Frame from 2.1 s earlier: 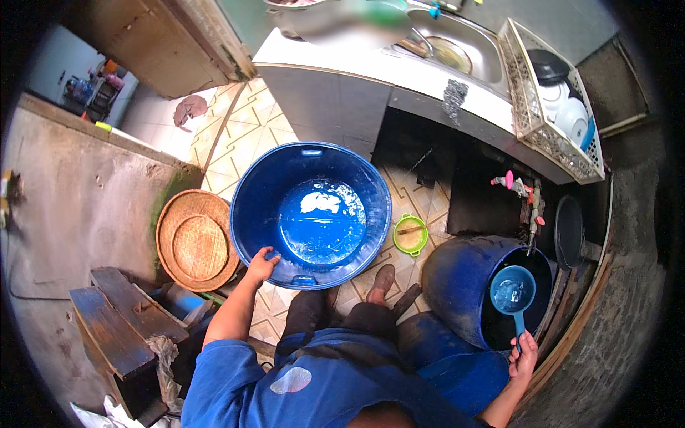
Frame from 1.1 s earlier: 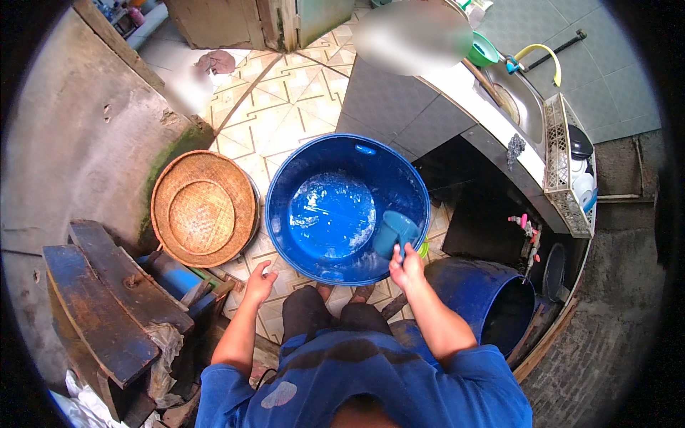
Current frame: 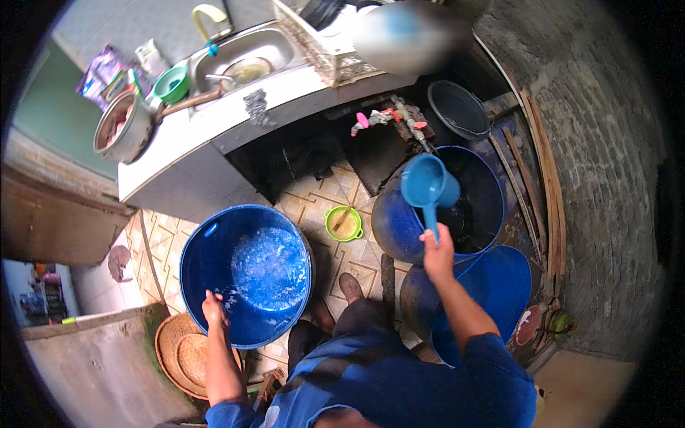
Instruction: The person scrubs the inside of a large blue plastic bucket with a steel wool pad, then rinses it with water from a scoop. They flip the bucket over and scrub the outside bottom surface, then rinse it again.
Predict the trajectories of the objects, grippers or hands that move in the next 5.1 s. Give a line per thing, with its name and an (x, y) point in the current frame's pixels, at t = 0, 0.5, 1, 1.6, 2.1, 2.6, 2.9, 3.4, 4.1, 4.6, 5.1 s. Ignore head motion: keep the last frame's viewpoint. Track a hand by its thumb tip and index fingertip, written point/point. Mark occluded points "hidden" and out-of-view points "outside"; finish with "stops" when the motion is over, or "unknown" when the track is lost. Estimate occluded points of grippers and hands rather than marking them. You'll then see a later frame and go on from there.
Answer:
blue plastic water scoop: (429, 185) (441, 215) (414, 221) (448, 191) (251, 268) (253, 312) (256, 294) (260, 303) (352, 189) (448, 215) (433, 214)
left hand: (206, 287)/(219, 299) (215, 322)/(212, 322) (230, 324)/(227, 324) (240, 321)/(231, 317) (227, 323)/(216, 314) (274, 335)/(274, 336) (276, 325)/(272, 325) (298, 320)/(293, 321) (291, 246)/(291, 243) (316, 286)/(309, 287) (317, 285)/(309, 295)
right hand: (426, 232)/(428, 227) (435, 227)/(440, 225) (422, 225)/(422, 227) (476, 226)/(471, 223) (291, 279)/(290, 273) (275, 315)/(277, 310) (281, 301)/(282, 295) (288, 304)/(288, 299) (385, 246)/(384, 235) (454, 229)/(460, 224) (431, 227)/(433, 231)

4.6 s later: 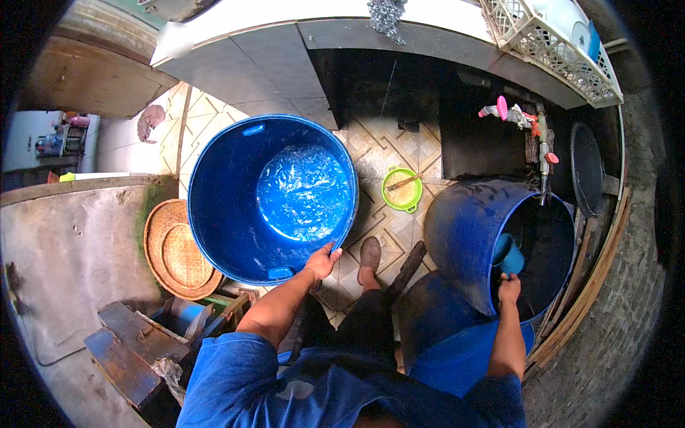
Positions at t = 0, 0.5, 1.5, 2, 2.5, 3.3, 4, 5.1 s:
large blue plastic bucket: (273, 199) (276, 200) (271, 201) (264, 201) (264, 201) (272, 200) (280, 201) (286, 204)
blue plastic water scoop: (507, 257) (498, 252) (461, 231) (287, 246) (258, 254) (377, 204) (513, 255) (531, 259)
left hand: (341, 250)/(332, 243) (342, 250)/(328, 251) (284, 258)/(286, 263) (323, 272)/(325, 272) (311, 270)/(312, 259) (225, 258)/(220, 248) (227, 240)/(219, 243) (231, 241)/(204, 216)
right hand: (504, 275)/(511, 274) (483, 253)/(481, 257) (505, 309)/(505, 289) (343, 282)/(342, 271) (313, 301)/(308, 291) (417, 276)/(423, 261) (509, 266)/(516, 267) (541, 312)/(537, 307)

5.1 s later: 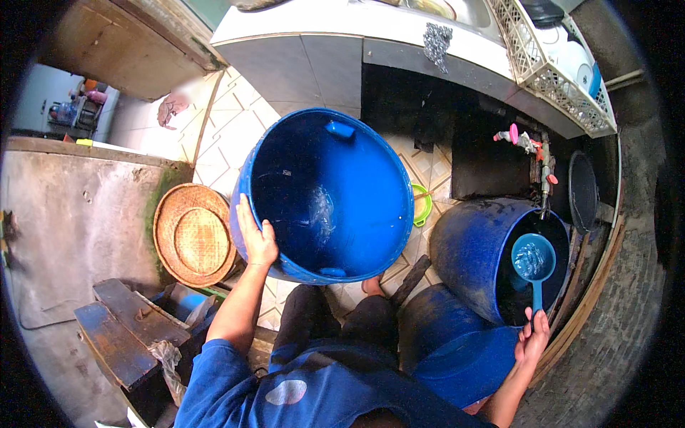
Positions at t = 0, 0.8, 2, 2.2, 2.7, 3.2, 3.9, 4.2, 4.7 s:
large blue plastic bucket: (322, 196) hidden (306, 200) (310, 200) hidden hidden (293, 205) (291, 201) (282, 206)
blue plastic water scoop: (533, 260) (360, 189) (427, 173) (421, 149) (394, 168) (356, 45) outside stops
right hand: (541, 310)/(537, 307) (385, 193)/(381, 196) (439, 234)/(440, 224) (445, 219)/(445, 207) (431, 235)/(428, 222) (417, 62)/(400, 69) (432, 22)/(423, 35) (432, 56)/(410, 59) (320, 216)/(327, 205)

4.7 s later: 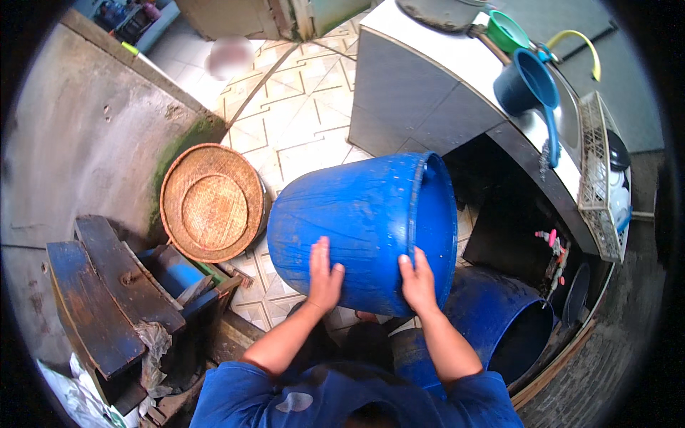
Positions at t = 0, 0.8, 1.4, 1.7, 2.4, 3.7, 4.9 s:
large blue plastic bucket: (364, 232) (365, 236) (358, 229) (345, 227) (363, 227) (345, 213) (353, 207)
left hand: (337, 265)/(319, 241) (281, 239)/(291, 246) (270, 237)/(262, 236) (274, 244)/(249, 232) (366, 266)/(315, 232) (382, 285)/(364, 244) (352, 293)/(335, 257)
right hand: (401, 257)/(406, 246) (450, 253)/(446, 261) (465, 244)/(456, 244) (448, 236)/(437, 238) (450, 242)/(437, 243) (402, 255)/(409, 255) (537, 119)/(525, 119)

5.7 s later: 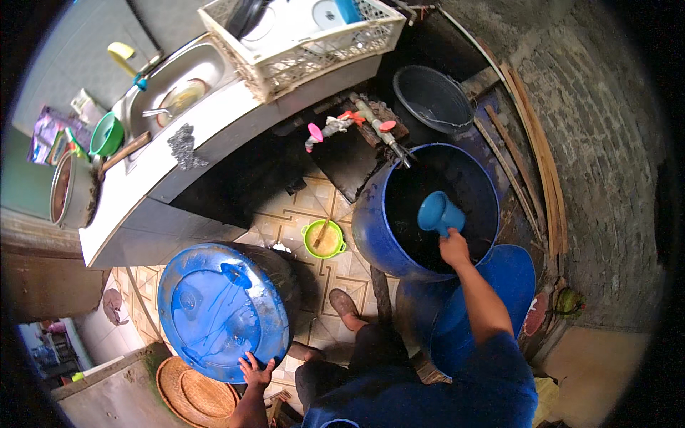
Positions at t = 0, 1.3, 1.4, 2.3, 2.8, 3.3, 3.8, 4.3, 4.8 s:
blue plastic water scoop: (441, 215) (428, 215) (411, 226) (219, 293) (213, 176) (212, 86) (206, 94) stops
steel wool pad: (184, 148) (184, 148) (184, 148) (184, 148) (184, 148) (184, 148) (184, 148) (192, 231) (205, 315)
left hand: (275, 361)/(245, 351) (270, 354)/(247, 349) (265, 347)/(245, 341) (243, 311)/(225, 303) (243, 310)/(221, 305) unknown
right hand: (442, 237)/(448, 232) (467, 253)/(460, 243) (460, 266)/(452, 253) (262, 325)/(253, 318) (246, 256)/(245, 236) (243, 98)/(234, 107) (205, 162)/(214, 135) (206, 234)/(195, 220) (217, 319)/(205, 314)

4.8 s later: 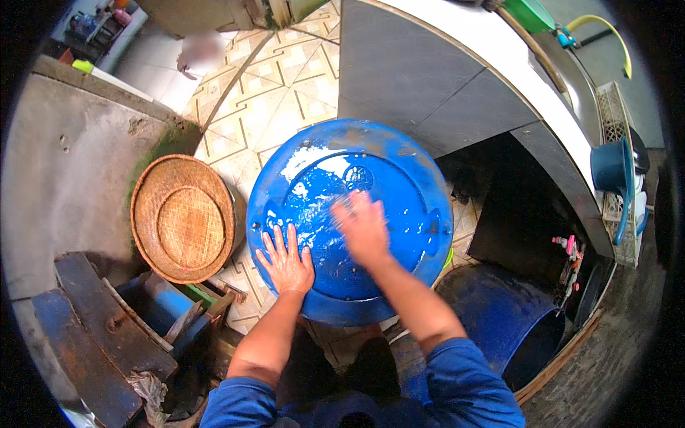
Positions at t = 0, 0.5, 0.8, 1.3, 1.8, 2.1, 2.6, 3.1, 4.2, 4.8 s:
steel wool pad: (345, 208) (311, 145) (425, 143) (403, 130) (417, 162) (365, 128) (453, 235) (445, 176) (452, 203) (433, 158)
right hand: (348, 225)/(342, 206) (300, 170)/(301, 146) (410, 143)/(420, 132) (391, 137)/(399, 125) (403, 176)/(412, 160) (361, 144)/(368, 128) (447, 236)/(460, 228) (443, 186)/(451, 177) (444, 208)/(454, 201) (421, 163)/(435, 152)

